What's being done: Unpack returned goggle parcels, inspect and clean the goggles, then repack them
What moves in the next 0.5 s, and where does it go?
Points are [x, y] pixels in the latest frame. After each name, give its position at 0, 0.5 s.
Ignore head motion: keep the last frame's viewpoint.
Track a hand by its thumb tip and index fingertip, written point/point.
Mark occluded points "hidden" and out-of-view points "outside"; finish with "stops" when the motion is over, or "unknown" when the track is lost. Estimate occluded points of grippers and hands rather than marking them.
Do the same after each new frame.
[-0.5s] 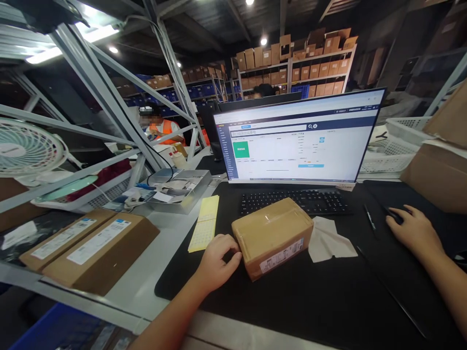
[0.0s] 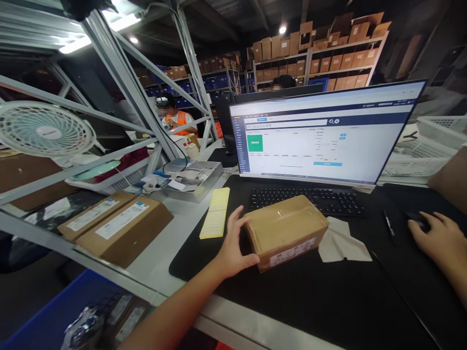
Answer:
taped brown cardboard parcel: [286, 231] [272, 218]
left hand: [262, 262]/[251, 220] [242, 222]/[236, 211]
right hand: [410, 219]/[420, 213] [386, 216]/[381, 204]

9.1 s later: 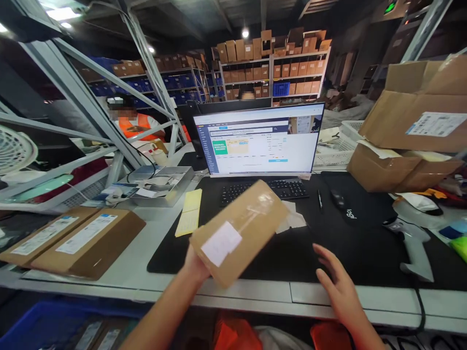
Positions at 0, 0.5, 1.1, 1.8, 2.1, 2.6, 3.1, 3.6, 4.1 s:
taped brown cardboard parcel: [239, 231] [243, 229] [243, 233] [233, 239] [233, 237] [233, 239] [186, 260] [212, 242] [227, 233]
black utility knife: [322, 245] [322, 245] [317, 237] [277, 271] [275, 265] [313, 212] [230, 212] [253, 243] [267, 260]
left hand: [206, 224]/[221, 218] [210, 209]/[220, 203] [254, 253]/[263, 213] [258, 269]/[259, 235] [257, 270]/[260, 234] [258, 269]/[260, 234] [143, 250]/[150, 237] [190, 213]/[196, 213] [245, 261]/[231, 232]
right hand: [318, 268]/[316, 249] [265, 278]/[275, 242] [319, 243]/[324, 243] [289, 280]/[278, 262] [285, 273]/[275, 258] [308, 214]/[308, 208] [233, 218]/[234, 223] [252, 240]/[251, 249] [273, 266]/[271, 261]

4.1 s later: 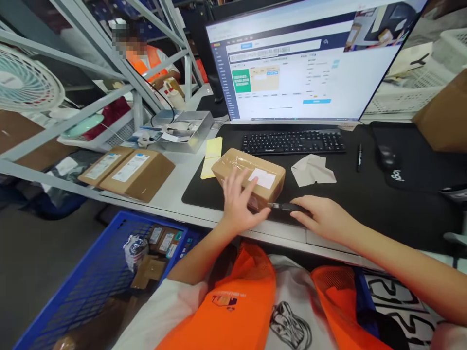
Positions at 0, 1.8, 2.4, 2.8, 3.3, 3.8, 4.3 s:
taped brown cardboard parcel: [248, 178] [265, 181] [253, 179] [249, 179] [248, 180] [255, 180] [264, 183]
black utility knife: [287, 207] hidden [238, 181] [231, 181] [241, 180] [315, 170] [331, 168]
left hand: [265, 205]/[252, 178] [240, 201]/[235, 186] [245, 201]/[249, 191] [245, 201]/[249, 191] [245, 202]/[248, 192] [245, 202]/[247, 193] [256, 174]/[261, 160]

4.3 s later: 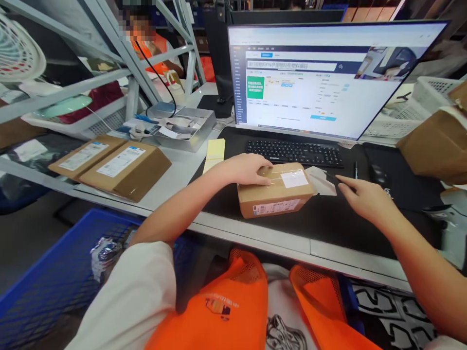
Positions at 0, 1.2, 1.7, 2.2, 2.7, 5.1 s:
taped brown cardboard parcel: [276, 191] [275, 190] [273, 191] [274, 184] [274, 188] [306, 179]
black utility knife: [340, 181] [351, 195] [371, 208] stops
white goggle box: hidden hidden hidden [288, 177] [288, 177] [269, 202]
left hand: [269, 182]/[272, 168] [273, 178]/[275, 174] [279, 179]/[295, 163] [276, 155]/[288, 148] [266, 148]/[269, 153] [275, 165]/[292, 172]
right hand: [339, 186]/[334, 180] [357, 196]/[356, 193] [296, 183]/[296, 168] [301, 186]/[301, 173] [306, 222]/[297, 210] [317, 190]/[319, 141]

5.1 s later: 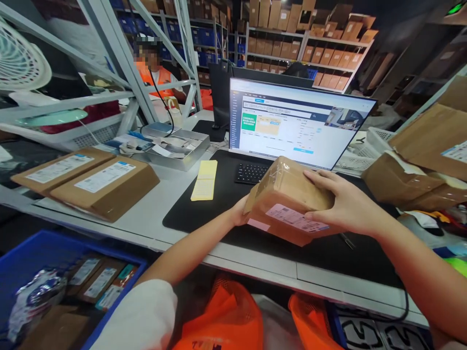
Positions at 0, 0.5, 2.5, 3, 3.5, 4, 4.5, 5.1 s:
taped brown cardboard parcel: [292, 202] [363, 179] hidden [382, 180] [250, 153] [147, 179] stops
white goggle box: [258, 224] [279, 211] [283, 217] stops
purple pouch with white contents: hidden hidden [266, 178] [281, 202] [303, 206] [286, 203] [294, 163] [290, 171]
left hand: [265, 188]/[280, 195] [254, 190]/[261, 192] [251, 155]/[257, 158] [247, 183]/[244, 179] [231, 212]/[222, 187] [173, 206]/[118, 204] [294, 169]/[292, 167] [267, 144]/[269, 148]
right hand: [302, 212]/[301, 171] [395, 191]/[385, 160] unknown

